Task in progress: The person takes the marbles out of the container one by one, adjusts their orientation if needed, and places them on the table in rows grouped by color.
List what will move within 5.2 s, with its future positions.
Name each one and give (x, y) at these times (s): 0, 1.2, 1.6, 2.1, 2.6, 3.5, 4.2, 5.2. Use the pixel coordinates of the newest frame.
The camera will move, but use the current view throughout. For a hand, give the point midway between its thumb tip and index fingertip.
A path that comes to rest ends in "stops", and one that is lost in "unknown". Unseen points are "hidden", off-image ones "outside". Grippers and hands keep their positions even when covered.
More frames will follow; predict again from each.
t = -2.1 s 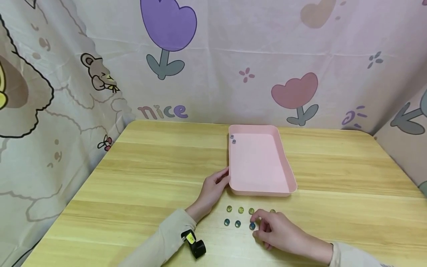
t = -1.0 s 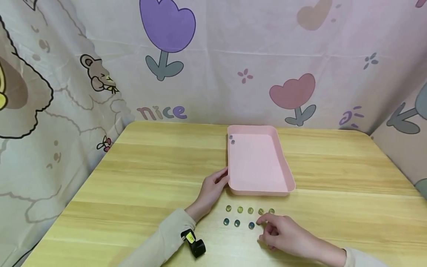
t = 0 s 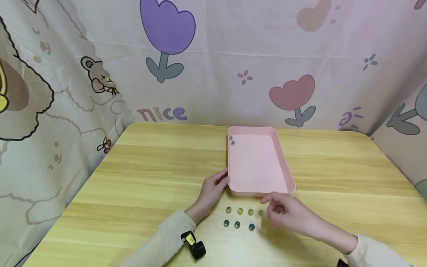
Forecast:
right hand: (262, 211) (249, 166) (250, 157) (245, 144) (239, 136) (232, 135) (230, 139) (230, 144)

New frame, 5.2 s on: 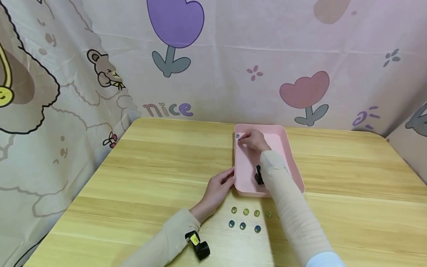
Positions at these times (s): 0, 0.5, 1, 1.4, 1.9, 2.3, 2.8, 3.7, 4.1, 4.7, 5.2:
blue glass marble: (240, 141) (240, 139) (243, 135) (242, 131) (250, 134) (253, 139) (257, 145) (257, 148) (255, 152) (261, 165) (268, 177)
right hand: (236, 142) (238, 140) (239, 135) (238, 132) (245, 135) (249, 142) (253, 148) (252, 150) (250, 155) (257, 169) (262, 182)

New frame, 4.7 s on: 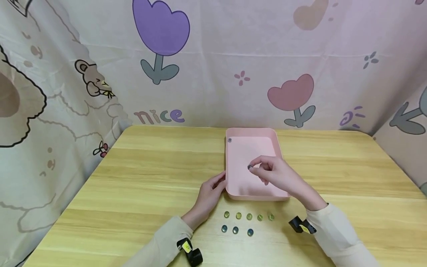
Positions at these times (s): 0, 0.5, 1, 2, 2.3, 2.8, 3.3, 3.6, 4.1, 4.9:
blue glass marble: (250, 168) (256, 179) (255, 180) (266, 205) (265, 216) (267, 232) (265, 232) stops
right hand: (246, 171) (252, 184) (251, 185) (263, 210) (262, 222) (265, 240) (259, 238) stops

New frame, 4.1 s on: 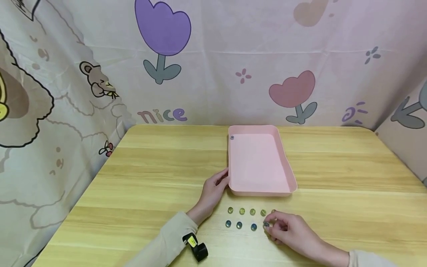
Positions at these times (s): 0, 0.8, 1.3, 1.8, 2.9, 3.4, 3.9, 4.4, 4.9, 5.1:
right hand: (261, 230) (260, 230) (261, 231) (267, 233) (272, 215) (266, 190) (259, 160) (252, 143) (246, 128) (244, 126)

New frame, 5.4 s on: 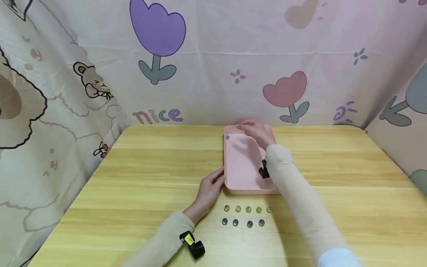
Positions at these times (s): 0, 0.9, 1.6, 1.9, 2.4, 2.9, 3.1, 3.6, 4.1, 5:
blue glass marble: (228, 137) (228, 137) (228, 137) (228, 137) (226, 138) (227, 138) (229, 136) (232, 132) (239, 130) (246, 140)
right hand: (234, 127) (225, 135) (225, 138) (225, 138) (224, 139) (226, 139) (227, 137) (230, 133) (235, 131) (244, 144)

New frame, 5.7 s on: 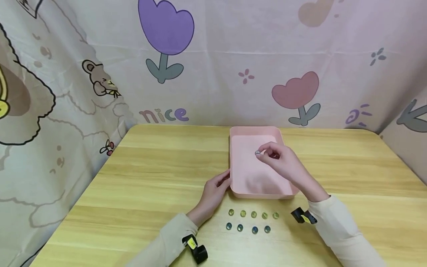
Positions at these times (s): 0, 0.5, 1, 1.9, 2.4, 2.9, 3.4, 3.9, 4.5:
blue glass marble: (258, 153) (260, 159) (261, 175) (287, 204) (287, 230) (284, 227) (279, 227) stops
right hand: (255, 157) (257, 164) (257, 180) (284, 210) (285, 236) (281, 232) (275, 231) (273, 232) (273, 233)

